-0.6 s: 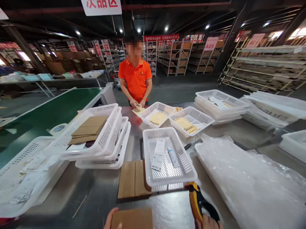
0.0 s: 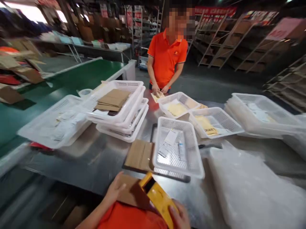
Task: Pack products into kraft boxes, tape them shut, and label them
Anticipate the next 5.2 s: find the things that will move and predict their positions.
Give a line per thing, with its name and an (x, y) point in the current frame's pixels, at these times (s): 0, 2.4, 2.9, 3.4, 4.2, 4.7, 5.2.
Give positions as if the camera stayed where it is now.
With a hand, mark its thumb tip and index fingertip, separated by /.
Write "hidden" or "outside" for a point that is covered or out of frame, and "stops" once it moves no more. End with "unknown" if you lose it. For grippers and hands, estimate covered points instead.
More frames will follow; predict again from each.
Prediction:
yellow tape dispenser: hidden (131, 187) (133, 186) (136, 186) (155, 194) (152, 194) hidden
small kraft box: (133, 192) (121, 186) (124, 183) (125, 184) (129, 188) (122, 186) (114, 186)
left hand: (124, 182)/(122, 172) (119, 178)/(121, 183) (116, 183)/(118, 179) (122, 201)/(124, 175) (122, 201)/(127, 171) (109, 199)/(120, 167) (118, 203)/(129, 174)

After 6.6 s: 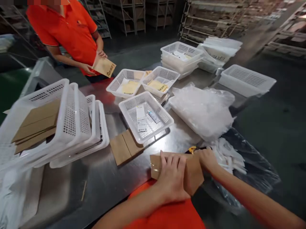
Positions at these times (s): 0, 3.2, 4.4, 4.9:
yellow tape dispenser: (194, 151) (172, 139) stops
small kraft box: (179, 172) (138, 174) (136, 169) (130, 166)
left hand: (185, 196)/(181, 162) (120, 176)/(112, 172) (123, 172)/(123, 168) (121, 164)/(120, 161)
right hand: (192, 159)/(197, 164) (151, 117)/(152, 115) unknown

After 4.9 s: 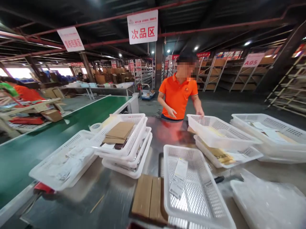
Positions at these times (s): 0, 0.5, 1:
small kraft box: (143, 226) outside outside
left hand: (137, 210)/(137, 205) outside/(131, 223) outside/(131, 225)

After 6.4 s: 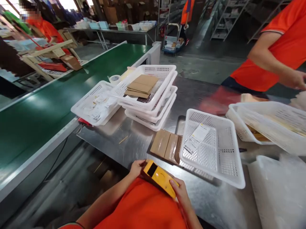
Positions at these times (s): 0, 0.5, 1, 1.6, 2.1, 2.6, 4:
yellow tape dispenser: (161, 178) (163, 180) (161, 179) (160, 178) (161, 178) (162, 178) (190, 202)
small kraft box: (146, 172) (148, 168) (148, 169) (148, 169) (149, 169) (149, 169) (156, 176)
left hand: (148, 166)/(150, 163) (151, 163)/(152, 168) (148, 165)/(147, 168) (140, 161)/(140, 163) (144, 162)/(144, 163) (142, 166)/(143, 158) (145, 180)/(151, 160)
right hand: (169, 178)/(171, 188) (172, 180)/(175, 191) (169, 178)/(174, 189) (166, 175)/(173, 186) (169, 176)/(175, 187) (170, 176)/(175, 187) (195, 205)/(199, 214)

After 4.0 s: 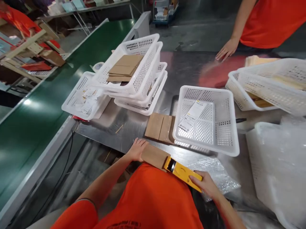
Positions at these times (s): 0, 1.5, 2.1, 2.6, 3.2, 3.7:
yellow tape dispenser: (185, 174) (142, 153) (151, 156) (142, 154) (136, 149) (137, 145)
small kraft box: (154, 156) (123, 152) (125, 152) (124, 153) (125, 151) (122, 154)
left hand: (144, 161)/(148, 143) (122, 165)/(121, 136) (126, 162)/(130, 142) (125, 161)/(130, 141) (127, 162)/(131, 140) (118, 166)/(120, 141)
right hand: (189, 176)/(193, 183) (146, 151)/(154, 153) (155, 154)/(164, 158) (147, 152)/(153, 157) (136, 140)/(144, 141) (136, 141)/(142, 143)

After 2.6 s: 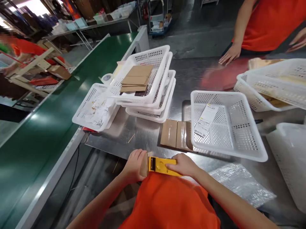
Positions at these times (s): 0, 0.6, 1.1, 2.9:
yellow tape dispenser: (164, 166) (156, 161) (158, 156) (273, 184)
small kraft box: (142, 165) (143, 163) (145, 168) (156, 136)
left hand: (145, 175)/(147, 152) (147, 176)/(147, 151) (142, 182)/(142, 154) (163, 152)/(163, 142)
right hand: (168, 164)/(176, 169) (156, 152)/(162, 151) (157, 153)/(162, 154) (262, 188)/(263, 192)

